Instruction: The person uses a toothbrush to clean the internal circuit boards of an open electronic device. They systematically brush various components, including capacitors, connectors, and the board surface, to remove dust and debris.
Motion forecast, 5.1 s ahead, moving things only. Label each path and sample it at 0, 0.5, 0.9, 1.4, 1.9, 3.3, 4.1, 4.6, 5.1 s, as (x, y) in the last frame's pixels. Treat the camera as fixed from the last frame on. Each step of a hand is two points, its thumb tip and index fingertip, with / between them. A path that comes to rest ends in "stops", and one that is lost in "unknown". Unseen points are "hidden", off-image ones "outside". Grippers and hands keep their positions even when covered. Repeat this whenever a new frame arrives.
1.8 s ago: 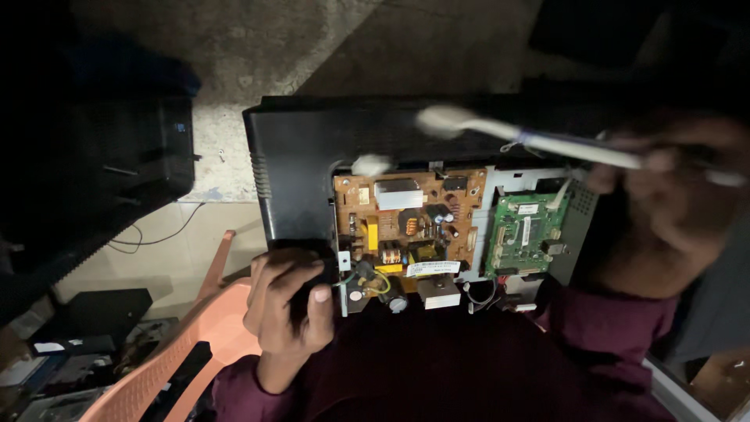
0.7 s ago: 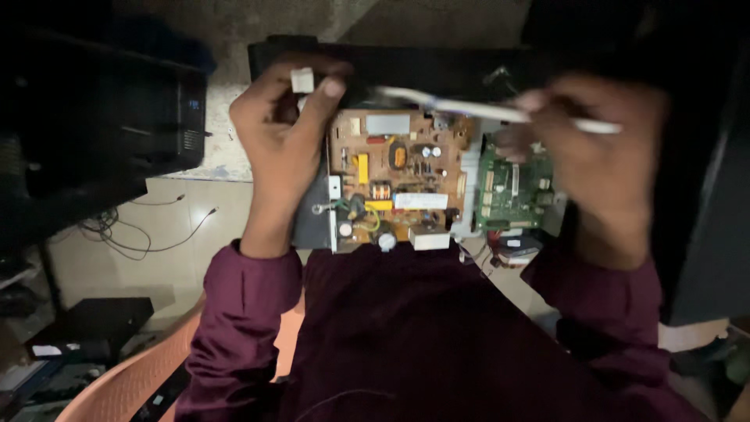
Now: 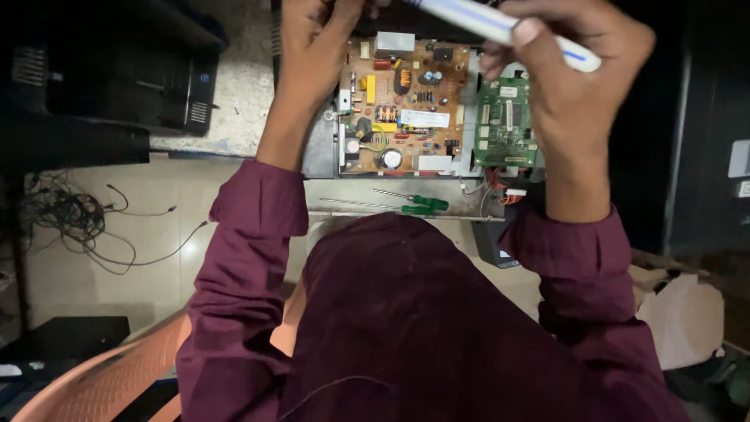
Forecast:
white and blue toothbrush: (480, 20) (502, 37) (515, 44) (520, 52) (505, 63) (400, 114) (392, 121) (555, 211) (566, 215)
white plastic cable connector: (353, 6) (368, 10) (378, 15) (387, 17) (393, 23) hidden hidden hidden hidden
left hand: outside/(372, 1) (359, 21)/(367, 12) (350, 28)/(371, 1) (351, 34)/outside (388, 23)/(387, 8) outside outside outside (463, 157)/(471, 128)
right hand: (519, 21)/(503, 19) (551, 30)/(528, 44) (570, 43)/(546, 48) (568, 52)/(545, 60) (559, 60)/(542, 73) (400, 145)/(418, 132) (392, 160)/(412, 160) (598, 259)/(583, 239) (611, 234)/(591, 228)

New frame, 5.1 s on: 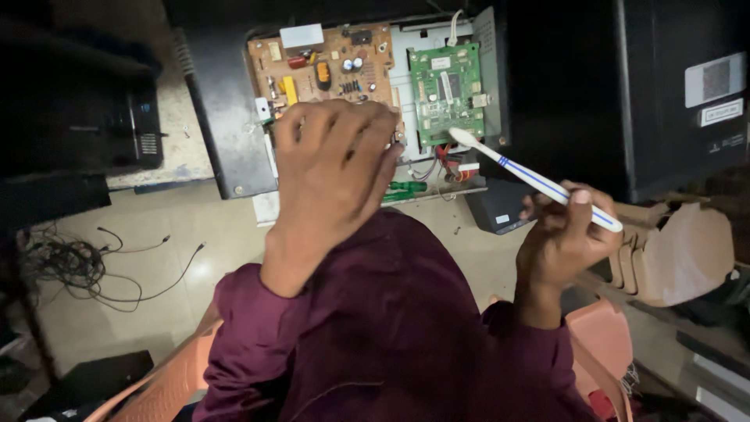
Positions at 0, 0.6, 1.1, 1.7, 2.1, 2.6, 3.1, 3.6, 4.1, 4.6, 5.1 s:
white and blue toothbrush: (536, 179) (500, 204) (483, 212) (467, 218) (476, 215) (466, 216) (505, 216) (497, 209) (496, 207) (486, 211) (466, 194)
left hand: (393, 145)/(389, 113) (388, 128)/(385, 102) (386, 128)/(384, 107) (384, 126)/(382, 108) stops
right hand: (587, 191)/(566, 188) (520, 212)/(523, 208) (477, 222)/(489, 221) (470, 227)/(479, 225) (467, 227)/(477, 224) (462, 223)/(474, 222) (507, 228)/(512, 221) (496, 220)/(500, 209) (493, 214)/(499, 205) (490, 221)/(495, 209) (464, 204)/(474, 194)

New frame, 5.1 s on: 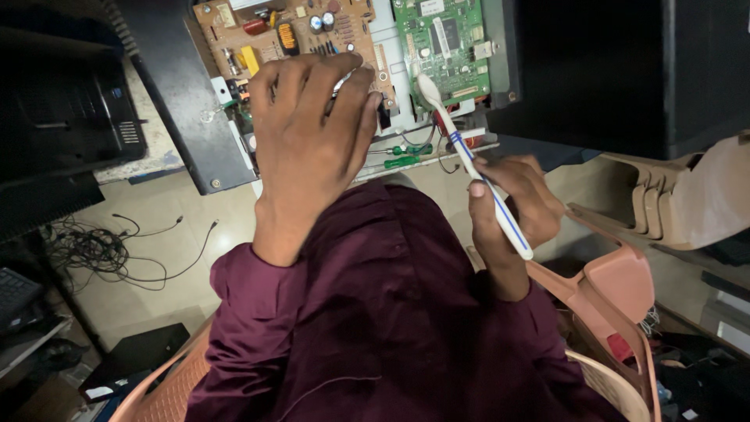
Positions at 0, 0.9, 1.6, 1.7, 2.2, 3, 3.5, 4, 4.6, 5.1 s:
white and blue toothbrush: (475, 168) (466, 183) (467, 150) (469, 162) (466, 165) (470, 146) (456, 145) (453, 124) (476, 147) (467, 88)
left hand: (366, 99)/(361, 79) (369, 95)/(365, 73) (366, 94)/(364, 67) (367, 94)/(364, 67) (368, 91)/(363, 69) (367, 89)/(363, 66) stops
right hand: (473, 180)/(483, 167) (468, 191)/(479, 179) (461, 163)/(473, 148) (460, 163)/(471, 150) (458, 165)/(470, 153) (463, 158)/(477, 144) (445, 147)/(458, 134) (443, 139)/(457, 127) (461, 137)/(474, 120) (464, 95)/(470, 73)

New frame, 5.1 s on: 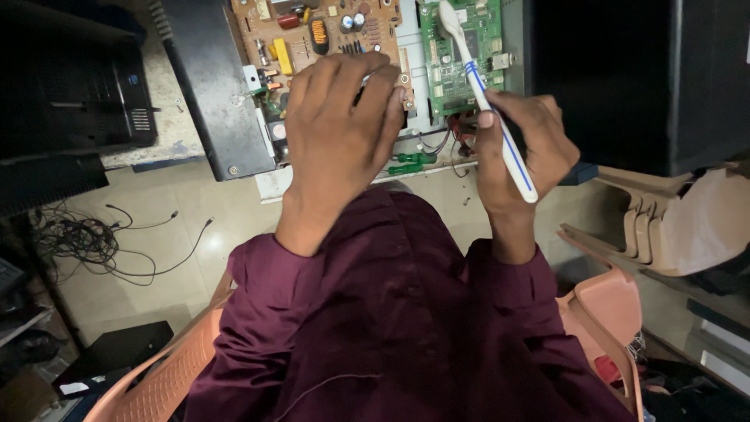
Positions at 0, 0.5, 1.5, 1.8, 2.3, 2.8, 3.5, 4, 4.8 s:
white and blue toothbrush: (487, 103) (486, 102) (529, 97) (526, 95) (524, 94) (558, 141) (520, 129) (550, 172) (461, 144)
right hand: (485, 109)/(491, 90) (476, 107)/(487, 89) (531, 98)/(539, 83) (532, 94)/(536, 80) (522, 95)/(530, 79) (567, 130)/(561, 125) (520, 128)/(525, 127) (548, 155)/(550, 157) (454, 150)/(466, 130)

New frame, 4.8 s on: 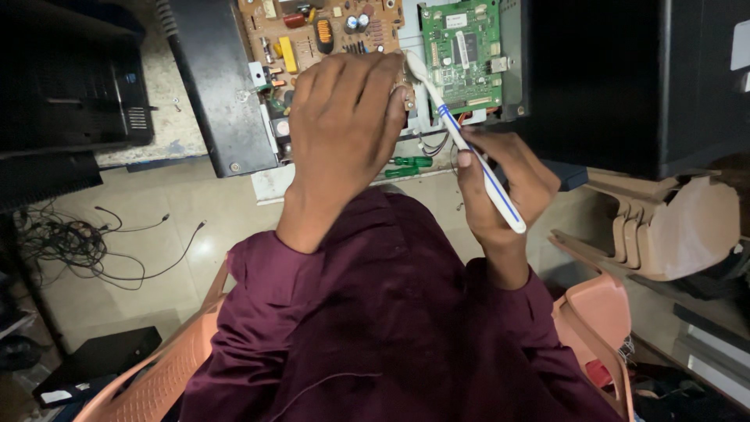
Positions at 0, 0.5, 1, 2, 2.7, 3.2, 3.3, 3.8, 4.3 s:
white and blue toothbrush: (465, 143) (456, 136) (447, 144) (436, 141) (435, 141) (462, 204) (439, 199) (435, 206) (354, 210)
left hand: (399, 90)/(395, 55) (400, 88)/(396, 54) (400, 86)/(398, 53) (400, 89)/(397, 55) (399, 86)/(395, 51) (357, 94)/(367, 59) (311, 101)/(318, 64) (195, 93)/(159, 53) (191, 93)/(155, 55)
right hand: (459, 148)/(470, 129) (448, 148)/(462, 128) (440, 158)/(452, 143) (431, 163)/(441, 146) (426, 158)/(438, 138) (462, 216)/(467, 202) (450, 214)/(457, 203) (444, 218)/(451, 212) (356, 214)/(357, 197)

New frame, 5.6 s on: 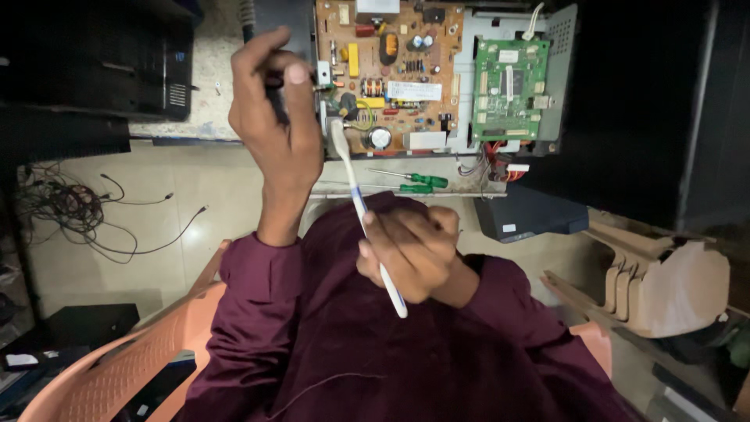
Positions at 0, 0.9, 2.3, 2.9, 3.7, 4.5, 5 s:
white and blue toothbrush: (367, 220) (434, 230) (481, 153) (408, 208) (441, 202) (440, 182) (485, 183)
left hand: (292, 66)/(279, 41) (311, 73)/(301, 53) (306, 71)/(296, 50) (310, 72)/(300, 51) (313, 73)/(303, 52) stops
right hand: (362, 220)/(365, 199) (423, 229)/(429, 219) (475, 156)/(468, 145) (401, 234)/(408, 218) (442, 210)/(446, 192) (459, 186)/(451, 174) (503, 194)/(498, 180)

